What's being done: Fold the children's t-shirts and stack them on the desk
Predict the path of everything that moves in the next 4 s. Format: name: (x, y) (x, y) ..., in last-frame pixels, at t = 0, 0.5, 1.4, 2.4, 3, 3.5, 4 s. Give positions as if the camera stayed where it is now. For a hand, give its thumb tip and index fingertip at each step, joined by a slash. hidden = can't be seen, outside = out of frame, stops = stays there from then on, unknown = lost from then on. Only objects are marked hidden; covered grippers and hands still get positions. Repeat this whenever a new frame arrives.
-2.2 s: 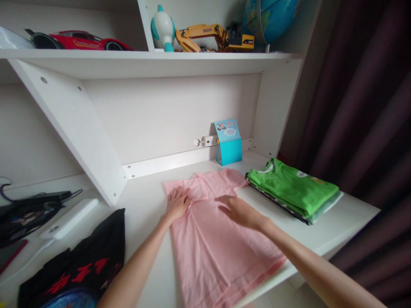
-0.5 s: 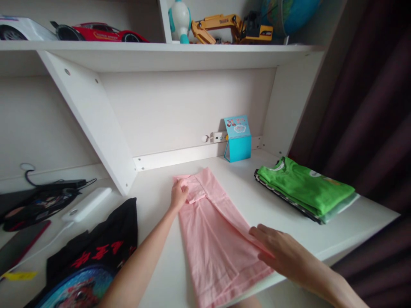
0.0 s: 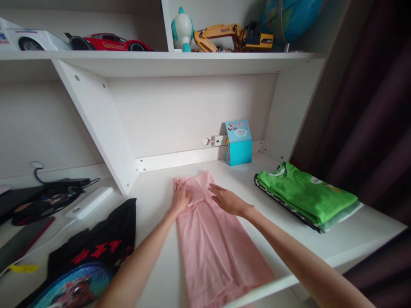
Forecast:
pink t-shirt with lettering: (212, 238) (211, 229) (212, 231) (213, 241) (215, 225) (208, 219) (207, 213)
left hand: (187, 192)/(186, 182) (190, 194)/(191, 188) (188, 189)/(180, 181) outside/(215, 283) (192, 207)/(186, 210) (182, 199)/(178, 198) (182, 191)/(186, 188)
right hand: (214, 198)/(208, 190) (202, 183)/(208, 175) (203, 184)/(204, 176) (259, 287)/(237, 259) (232, 200)/(233, 201) (218, 189)/(220, 188) (224, 183)/(224, 180)

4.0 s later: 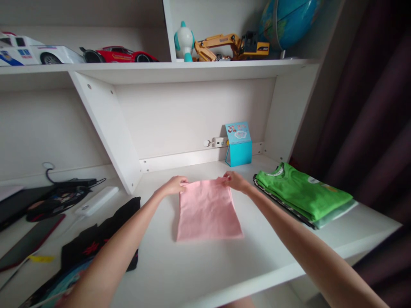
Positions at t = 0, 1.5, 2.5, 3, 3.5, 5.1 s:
pink t-shirt with lettering: (207, 210) (219, 219) (311, 180) (308, 187) (303, 189) (303, 189)
black printed t-shirt: (93, 246) (93, 246) (93, 246) (93, 246) (109, 243) (255, 179)
left hand: (184, 189)/(187, 186) (195, 220)/(195, 208) (289, 185)/(281, 168) (236, 205)/(234, 192) (129, 209)/(129, 209) (161, 141)/(160, 137)
right hand: (223, 182)/(224, 179) (243, 214)/(242, 215) (332, 168)/(327, 165) (271, 180)/(272, 172) (270, 174)/(269, 167) (307, 130)/(315, 121)

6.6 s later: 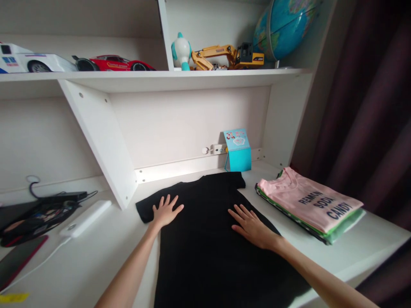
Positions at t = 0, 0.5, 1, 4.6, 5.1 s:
black printed t-shirt: (209, 240) (202, 231) (197, 226) (205, 247) (213, 243)
left hand: (183, 206)/(178, 197) (174, 198)/(170, 193) (172, 196)/(167, 191) (140, 201)/(139, 200) unknown
right hand: (232, 227)/(228, 211) (217, 193)/(218, 186) (230, 180)/(231, 176) unknown

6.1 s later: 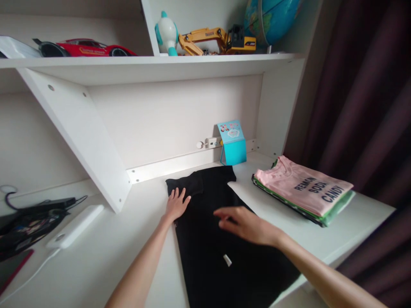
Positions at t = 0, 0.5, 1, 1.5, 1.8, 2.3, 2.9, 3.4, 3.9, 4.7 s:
black printed t-shirt: (222, 235) (222, 231) (224, 234) (217, 241) (220, 242) (213, 244) (210, 242) (211, 248) (212, 247) (212, 243)
right hand: (220, 225)/(212, 215) (229, 176)/(232, 177) (226, 168)/(228, 167) (185, 189)/(179, 181) (226, 213)/(224, 199) outside/(258, 302) outside/(239, 269) (274, 279)/(270, 278) (278, 287)/(260, 267) (250, 249)/(235, 244)

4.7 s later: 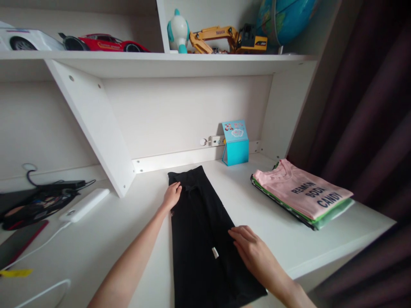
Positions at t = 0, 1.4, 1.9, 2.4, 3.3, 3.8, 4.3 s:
black printed t-shirt: (204, 233) (201, 236) (201, 237) (204, 233) (198, 211) (193, 169) (204, 223)
left hand: (180, 186)/(180, 183) (197, 192)/(189, 179) unknown
right hand: (238, 241)/(225, 235) (219, 236)/(218, 212) (253, 305)/(237, 271) (249, 233)/(243, 234) (204, 178)/(206, 176) (213, 156)/(213, 151) (234, 219)/(224, 213)

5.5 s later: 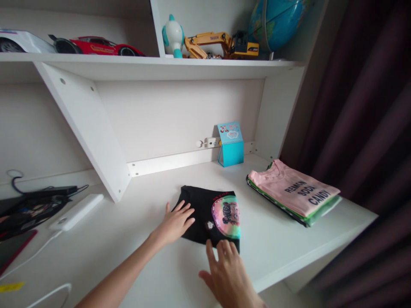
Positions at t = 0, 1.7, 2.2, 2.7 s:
black printed t-shirt: (209, 216) (298, 190) (294, 191) (289, 193)
left hand: (194, 219)/(198, 211) (292, 203)/(271, 186) (181, 219)/(181, 208) (153, 228)/(155, 215)
right hand: (202, 273)/(208, 241) (318, 176)/(316, 176) unknown

